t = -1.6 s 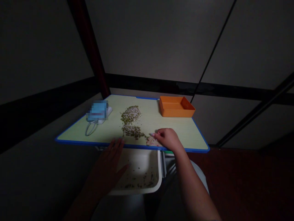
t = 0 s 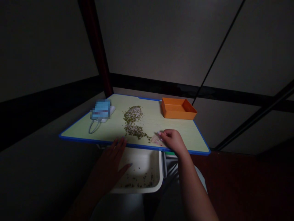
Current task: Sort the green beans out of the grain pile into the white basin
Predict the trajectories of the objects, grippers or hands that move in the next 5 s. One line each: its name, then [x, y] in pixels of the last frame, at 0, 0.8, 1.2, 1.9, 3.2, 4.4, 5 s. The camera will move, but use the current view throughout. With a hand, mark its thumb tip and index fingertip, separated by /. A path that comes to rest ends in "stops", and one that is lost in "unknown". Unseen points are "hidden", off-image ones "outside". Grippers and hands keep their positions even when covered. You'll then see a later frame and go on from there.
clear pinkish plastic scraper: [157, 139] [159, 134] [157, 137] [157, 140] [158, 138] [159, 138] [159, 133]
right hand: [159, 133]/[165, 141] [162, 129]/[165, 137] [159, 131]/[163, 138] [158, 133]/[164, 140] [160, 132]/[164, 140] [163, 132]/[166, 140] [162, 128]/[164, 134]

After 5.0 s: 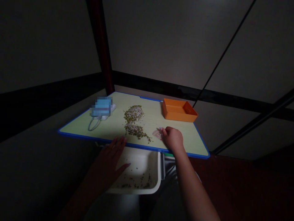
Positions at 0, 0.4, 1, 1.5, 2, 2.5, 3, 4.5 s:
clear pinkish plastic scraper: [158, 134] [157, 136] [156, 139] [155, 139] [153, 139] [149, 140] [155, 134] [156, 137]
right hand: [162, 129]/[164, 135] [159, 131]/[164, 139] [158, 133]/[163, 140] [156, 133]/[162, 141] [154, 133]/[159, 140] [150, 134]/[155, 141] [159, 128]/[161, 137] [161, 132]/[162, 141]

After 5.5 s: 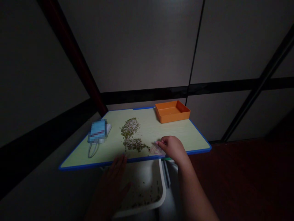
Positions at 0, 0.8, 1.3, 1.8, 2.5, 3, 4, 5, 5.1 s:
clear pinkish plastic scraper: [156, 149] [158, 148] [154, 148] [158, 144] [155, 146] [154, 146] [157, 140] [157, 127] [162, 126]
right hand: [157, 142]/[161, 148] [160, 142]/[164, 148] [156, 142]/[161, 149] [161, 138]/[165, 145] [157, 140]/[161, 147] [157, 140]/[161, 147] [159, 134]/[164, 139] [160, 121]/[166, 126] [163, 119]/[168, 126]

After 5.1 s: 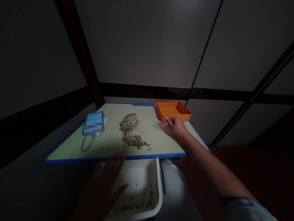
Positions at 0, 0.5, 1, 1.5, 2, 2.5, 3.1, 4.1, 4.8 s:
clear pinkish plastic scraper: [163, 125] [155, 133] [148, 137] [153, 141] [159, 139] [161, 143] [158, 145] [161, 142] [160, 141]
right hand: [165, 118]/[168, 126] [156, 129]/[162, 133] [147, 132]/[152, 134] [152, 136]/[158, 137] [158, 134]/[165, 139] [162, 138]/[168, 144] [162, 139]/[167, 146] [165, 136]/[170, 145] [163, 135]/[168, 143]

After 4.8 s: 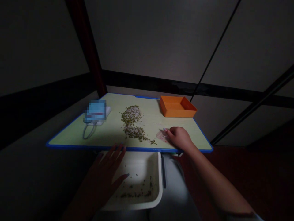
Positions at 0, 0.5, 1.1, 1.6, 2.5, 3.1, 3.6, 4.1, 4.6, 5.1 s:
clear pinkish plastic scraper: [162, 135] [160, 135] [160, 137] [159, 139] [157, 141] [157, 140] [156, 141] [154, 142] [150, 142] [151, 142]
right hand: [165, 129]/[170, 138] [162, 130]/[167, 137] [161, 132]/[168, 139] [161, 133]/[167, 141] [159, 135]/[167, 144] [159, 134]/[165, 143] [158, 135]/[165, 143] [156, 135]/[163, 144] [152, 136]/[159, 144] [154, 136]/[160, 145]

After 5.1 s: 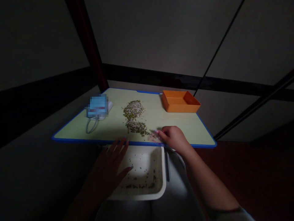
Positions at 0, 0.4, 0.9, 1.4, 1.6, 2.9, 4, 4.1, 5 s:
clear pinkish plastic scraper: [153, 136] [148, 138] [156, 122] [162, 130] [160, 130] [159, 137] [153, 135] [152, 133] [159, 134]
left hand: [131, 167]/[128, 144] [130, 167]/[128, 144] [127, 166]/[127, 144] stops
right hand: [156, 131]/[162, 140] [149, 131]/[155, 139] [158, 115]/[163, 125] [163, 124]/[168, 132] [162, 123]/[165, 132] [160, 130]/[166, 138] [154, 129]/[159, 135] [153, 128]/[158, 134] [160, 128]/[164, 135]

